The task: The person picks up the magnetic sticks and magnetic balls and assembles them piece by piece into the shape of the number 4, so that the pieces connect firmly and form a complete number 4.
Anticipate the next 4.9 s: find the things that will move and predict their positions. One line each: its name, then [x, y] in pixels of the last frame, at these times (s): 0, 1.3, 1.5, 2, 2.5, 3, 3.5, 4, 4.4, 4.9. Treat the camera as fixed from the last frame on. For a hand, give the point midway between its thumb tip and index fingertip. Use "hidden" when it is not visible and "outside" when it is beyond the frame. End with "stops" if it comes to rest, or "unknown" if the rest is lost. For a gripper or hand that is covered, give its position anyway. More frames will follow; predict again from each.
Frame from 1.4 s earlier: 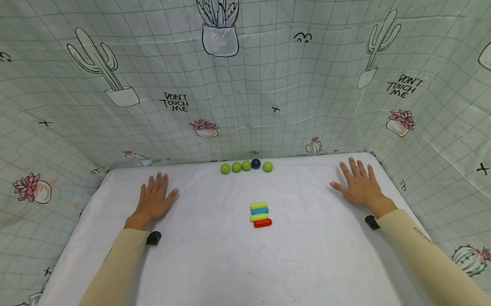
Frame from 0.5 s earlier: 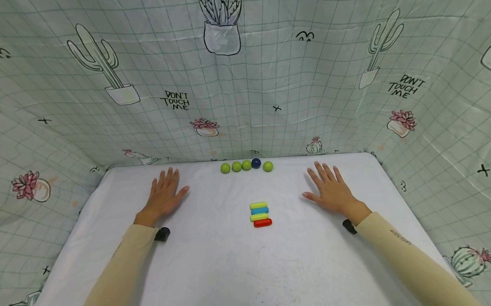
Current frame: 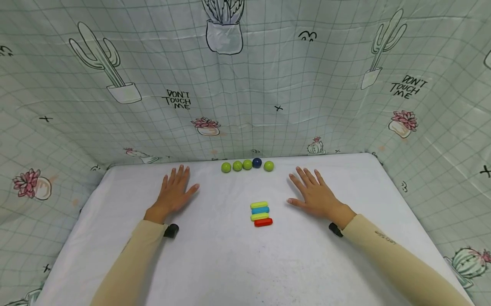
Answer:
green magnetic ball: [226, 167] [226, 167] [226, 167] [226, 167] [228, 169] [228, 174] [227, 179] [225, 184] [225, 192] [226, 201]
yellow-green magnetic stick: [259, 205] [259, 205] [259, 205] [259, 205] [259, 205] [256, 204] [255, 203] [254, 203] [252, 200] [244, 202]
left hand: [196, 176] [223, 172] [225, 171] [229, 169] [232, 170] [232, 173] [231, 178] [229, 184] [229, 191] [230, 201]
right hand: [290, 187] [261, 195] [259, 196] [258, 200] [259, 201] [258, 203] [258, 202] [257, 202] [255, 200] [247, 202]

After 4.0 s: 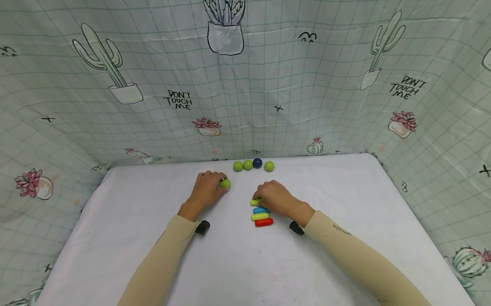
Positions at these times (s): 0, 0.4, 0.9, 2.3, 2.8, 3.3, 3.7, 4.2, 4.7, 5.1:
green magnetic ball: [226, 184] [226, 192] [227, 201] [226, 204] [222, 204] stops
yellow-green magnetic stick: [255, 202] [252, 200] [245, 202] [239, 204] [236, 202] stops
green magnetic ball: [269, 167] [269, 167] [269, 167] [269, 167] [269, 167] [268, 167] [270, 171] [265, 180] [256, 191] [250, 196]
left hand: [230, 184] [229, 191] [230, 201] [230, 204] [227, 204] stops
right hand: [257, 201] [255, 200] [248, 202] [248, 193] [267, 172] [269, 169] [271, 170] [266, 181] [257, 191] [252, 196]

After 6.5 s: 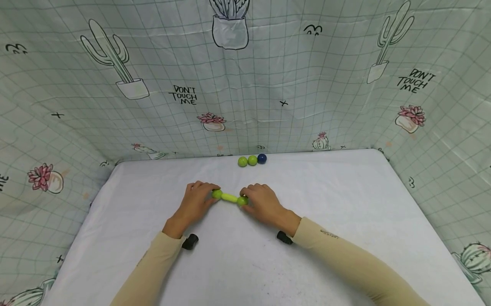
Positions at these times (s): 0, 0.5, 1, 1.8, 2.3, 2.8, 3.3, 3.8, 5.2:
green magnetic ball: [217, 194] [216, 189] [220, 186] [219, 186] [221, 186] [222, 184] stops
green magnetic ball: [242, 201] [234, 207] [224, 211] stops
light blue magnetic stick: [265, 205] [265, 205] [265, 205] [265, 205] [265, 205] [265, 203] [256, 203] [245, 206] [237, 207]
left hand: [221, 194] [220, 190] [222, 186] [229, 207] stops
right hand: [243, 201] [238, 206] [234, 210] [263, 202] [268, 202] [268, 203] [259, 202] [248, 205] [241, 205]

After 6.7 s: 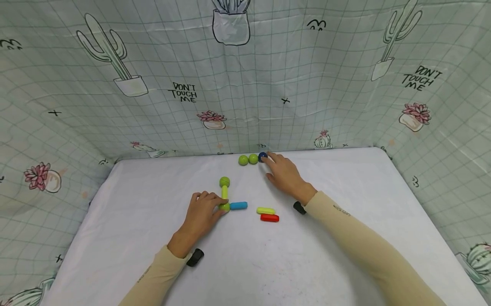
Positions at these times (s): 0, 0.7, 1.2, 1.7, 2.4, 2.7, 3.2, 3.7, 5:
dark blue magnetic ball: [262, 157] [262, 158] [262, 158] [264, 162] [262, 176] [258, 185] [254, 196] [252, 201] [249, 202]
right hand: [266, 166] [264, 161] [265, 159] [264, 162] [263, 177] [259, 185] [255, 197] [252, 201] [249, 202]

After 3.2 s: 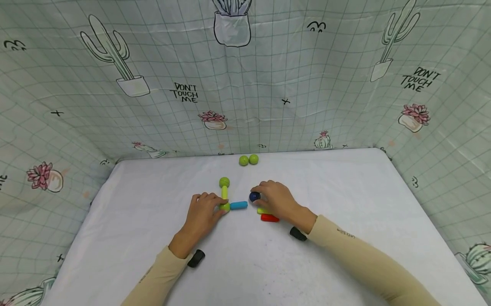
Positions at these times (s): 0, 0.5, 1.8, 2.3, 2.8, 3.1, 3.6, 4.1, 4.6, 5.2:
yellow-green magnetic stick: [263, 211] [263, 211] [263, 211] [263, 211] [265, 210] [266, 210] [265, 209] [266, 207] [263, 192] [256, 184]
right hand: [255, 197] [252, 201] [249, 202] [262, 202] [268, 209] [268, 209] [267, 209] [266, 208] [263, 191] [256, 183]

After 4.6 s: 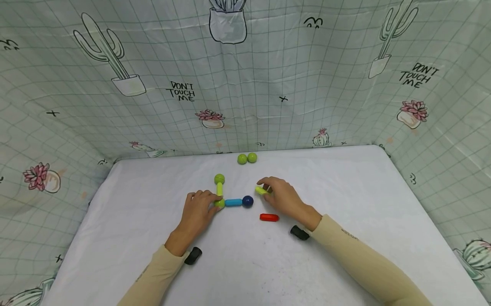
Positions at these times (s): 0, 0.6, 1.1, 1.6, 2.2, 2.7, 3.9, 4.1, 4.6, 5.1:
yellow-green magnetic stick: [261, 190] [254, 183] [251, 183] [249, 186] stops
right hand: [262, 190] [255, 182] [253, 182] [250, 183] [249, 184] [249, 184] [247, 184] [248, 183] [254, 169] [257, 159]

